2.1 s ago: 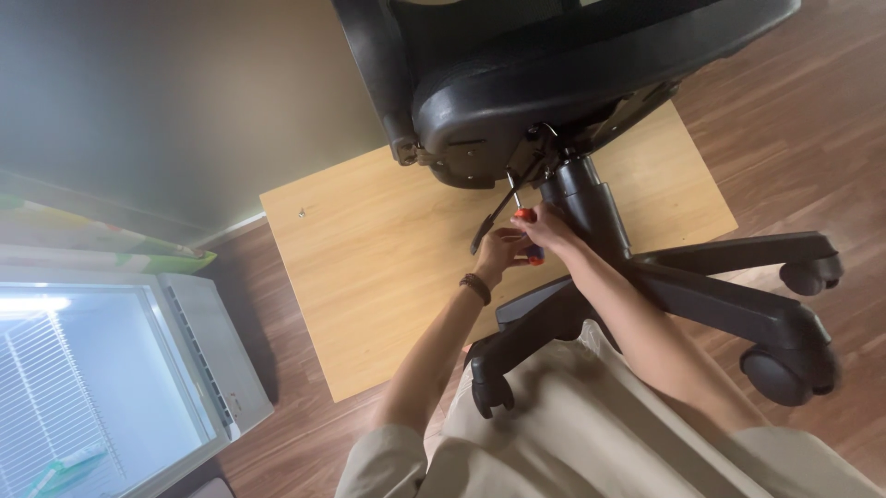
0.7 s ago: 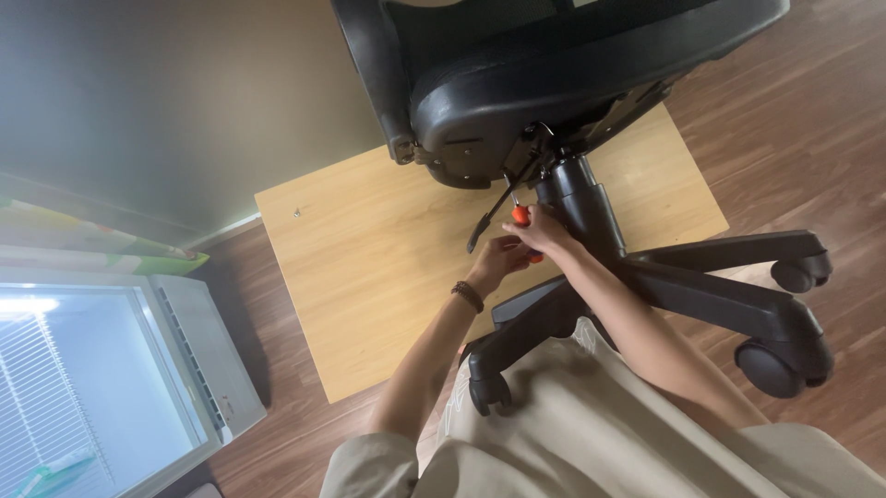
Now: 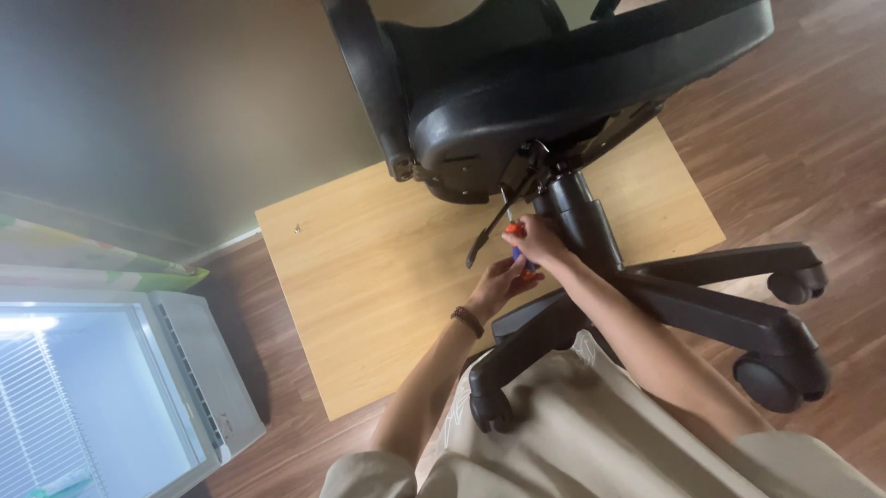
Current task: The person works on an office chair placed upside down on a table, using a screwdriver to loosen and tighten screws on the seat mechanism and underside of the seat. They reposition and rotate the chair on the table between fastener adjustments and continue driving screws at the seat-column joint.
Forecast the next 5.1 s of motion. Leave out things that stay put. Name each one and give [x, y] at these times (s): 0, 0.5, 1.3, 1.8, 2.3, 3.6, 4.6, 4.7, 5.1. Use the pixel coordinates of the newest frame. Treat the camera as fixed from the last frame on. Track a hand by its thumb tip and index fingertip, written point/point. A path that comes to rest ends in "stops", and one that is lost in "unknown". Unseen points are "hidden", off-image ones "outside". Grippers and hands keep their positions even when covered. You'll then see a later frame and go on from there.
black office chair: [548, 149] [548, 149] [548, 149] [548, 149] [548, 149] [554, 159] [563, 139] [559, 140] [565, 125]
orange and blue screwdriver: [516, 231] [511, 235] [508, 236] [509, 235] [533, 243] [697, 334] [738, 288] [733, 285] [747, 265]
left hand: [519, 257]/[532, 260] [525, 263]/[529, 264] [523, 261]/[516, 264] [526, 261]/[509, 265] [479, 298]/[488, 287] [474, 128]/[426, 82] [513, 135]/[482, 81] [509, 135]/[481, 83] [500, 141]/[465, 98]
right hand: [502, 233]/[514, 228] [500, 241]/[518, 245] [497, 240]/[511, 237] [496, 240]/[511, 239] [526, 251]/[537, 246] [648, 318]/[729, 304] [709, 258]/[743, 255] [706, 258]/[745, 254] [724, 240]/[780, 246]

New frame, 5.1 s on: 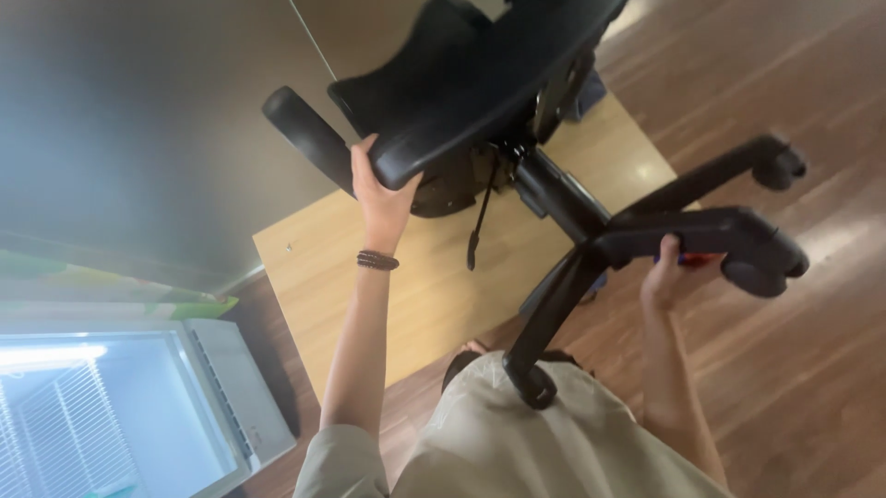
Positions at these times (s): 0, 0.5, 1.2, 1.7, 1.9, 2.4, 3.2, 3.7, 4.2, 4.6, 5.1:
black office chair: [512, 141] [514, 155] [525, 150] [508, 161] [496, 181] [493, 180] [488, 188] [492, 171] [540, 191] [586, 198] [577, 227]
orange and blue screwdriver: [696, 257] [745, 210] [763, 178] [766, 159] [744, 146] [696, 162] [684, 176] [686, 160] [712, 168] [732, 173] [721, 190]
left hand: [419, 169]/[379, 137] [424, 175]/[383, 144] [462, 153]/[420, 114] [453, 171]/[410, 125] [455, 174]/[410, 129] [460, 174]/[405, 134] [475, 180]/[426, 139] [416, 318]/[425, 302] [328, 287]/[324, 280] [313, 274]/[296, 253] [306, 271]/[292, 258]
right hand: [669, 236]/[728, 236] [731, 186]/[749, 189] [780, 130]/[760, 157] [766, 134]/[746, 142] [740, 116]/[716, 126] [716, 97]/[696, 114] [695, 115]/[669, 129] [714, 110]/[683, 119] [714, 131]/[694, 131] [713, 166]/[711, 181] [695, 189]/[720, 188]

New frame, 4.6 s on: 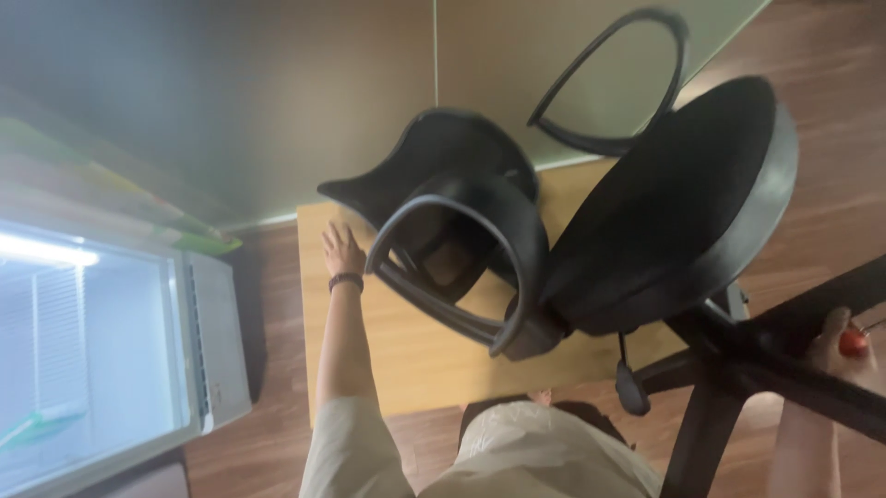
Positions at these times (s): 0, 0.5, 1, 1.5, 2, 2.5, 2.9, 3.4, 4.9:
black office chair: [651, 277] [629, 298] [635, 298] [629, 294] [607, 289] [605, 276] [608, 276] [596, 270] [593, 258]
orange and blue screwdriver: [853, 342] [830, 352] [823, 337] [779, 290] [781, 275] [811, 278] [790, 288] [783, 290] [849, 369]
left hand: [353, 249]/[343, 221] [347, 245]/[338, 225] [338, 235]/[343, 238] [340, 237]/[342, 230] [257, 247]/[286, 250] [707, 387]/[703, 372] [768, 290]/[744, 291] [743, 279]/[735, 289] [715, 326]/[711, 306]
right hand: [836, 326]/[822, 336] [801, 337]/[828, 348] [802, 331]/[826, 308] [766, 284]/[777, 263] [765, 267]/[778, 264] [779, 273]/[793, 268] [759, 298]/[746, 283] [750, 296]/[747, 283] [814, 354]/[806, 350]

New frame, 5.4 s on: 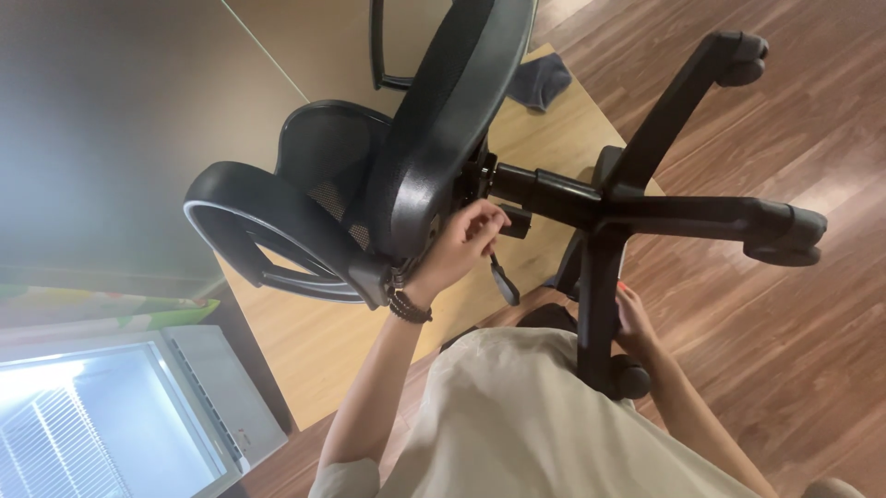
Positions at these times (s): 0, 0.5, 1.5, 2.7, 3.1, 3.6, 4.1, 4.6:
orange and blue screwdriver: [622, 288] [562, 301] [546, 263] [548, 239] stops
left hand: [501, 221]/[508, 222] [483, 260]/[488, 267] [504, 287]/[508, 282] [550, 282]/[527, 237] [552, 285]/[524, 237] [520, 254]/[525, 239] [534, 240]/[533, 215] [535, 231]/[531, 210]
right hand: [612, 281]/[602, 284] [556, 270]/[554, 277] [528, 261]/[526, 262] [539, 226]/[533, 226] [543, 220]/[535, 224] [543, 221]/[534, 225] [537, 221]/[534, 229] [539, 222]/[537, 233]

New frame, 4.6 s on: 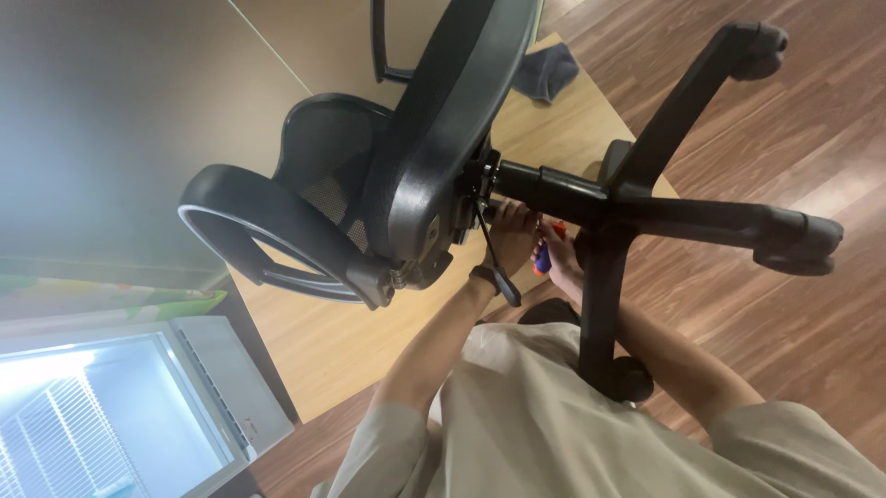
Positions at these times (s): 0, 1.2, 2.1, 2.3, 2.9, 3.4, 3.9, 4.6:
orange and blue screwdriver: [555, 235] [556, 236] [556, 238] [557, 238] [557, 237] [557, 238] [555, 257] [578, 264]
right hand: [544, 221]/[542, 232] [539, 225]/[538, 228] [542, 224]/[543, 231] [541, 227]/[540, 227] [542, 225]/[538, 233] [541, 227]/[540, 233] [545, 261]/[550, 255] [578, 278]/[588, 256]

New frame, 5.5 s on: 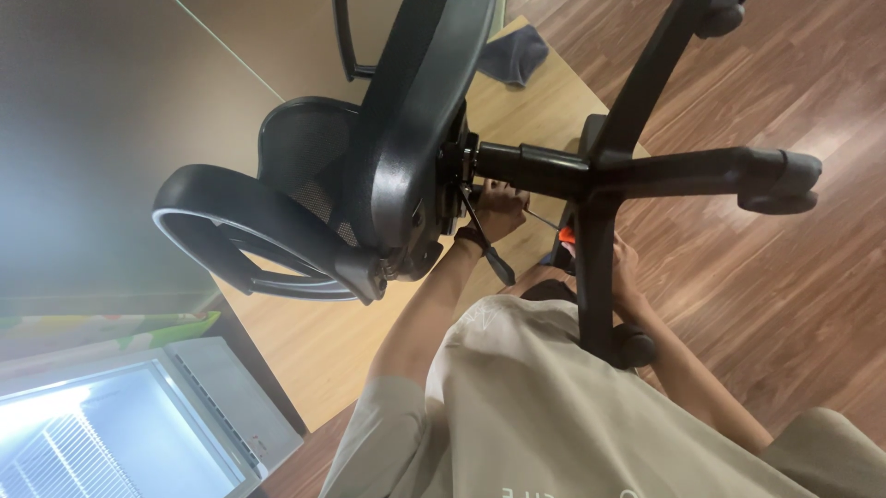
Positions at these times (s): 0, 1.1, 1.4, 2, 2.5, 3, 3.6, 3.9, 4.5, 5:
black office chair: [451, 159] [451, 159] [451, 159] [446, 153] [444, 155] [442, 159] [443, 151] [447, 150] [444, 144] [438, 143]
orange and blue screwdriver: [566, 237] [568, 247] [668, 260] [707, 191] [764, 129] [730, 146] [718, 180] [724, 200] [721, 181] [724, 188]
left hand: [520, 212]/[522, 200] [519, 214]/[521, 206] [519, 216]/[529, 188] [515, 196]/[526, 188] [515, 194]/[528, 186] [512, 193]/[529, 178] [513, 191]/[528, 179] [515, 191]/[521, 188] [512, 189]/[518, 187] [519, 189]/[518, 186]
right hand: [565, 246]/[574, 231] [576, 255]/[580, 244] [645, 253]/[650, 249] [666, 187]/[685, 147] [664, 185]/[677, 146] [668, 192]/[690, 147] [664, 225]/[669, 173] [676, 216]/[670, 187] [712, 187]/[667, 178] [724, 188]/[663, 191]

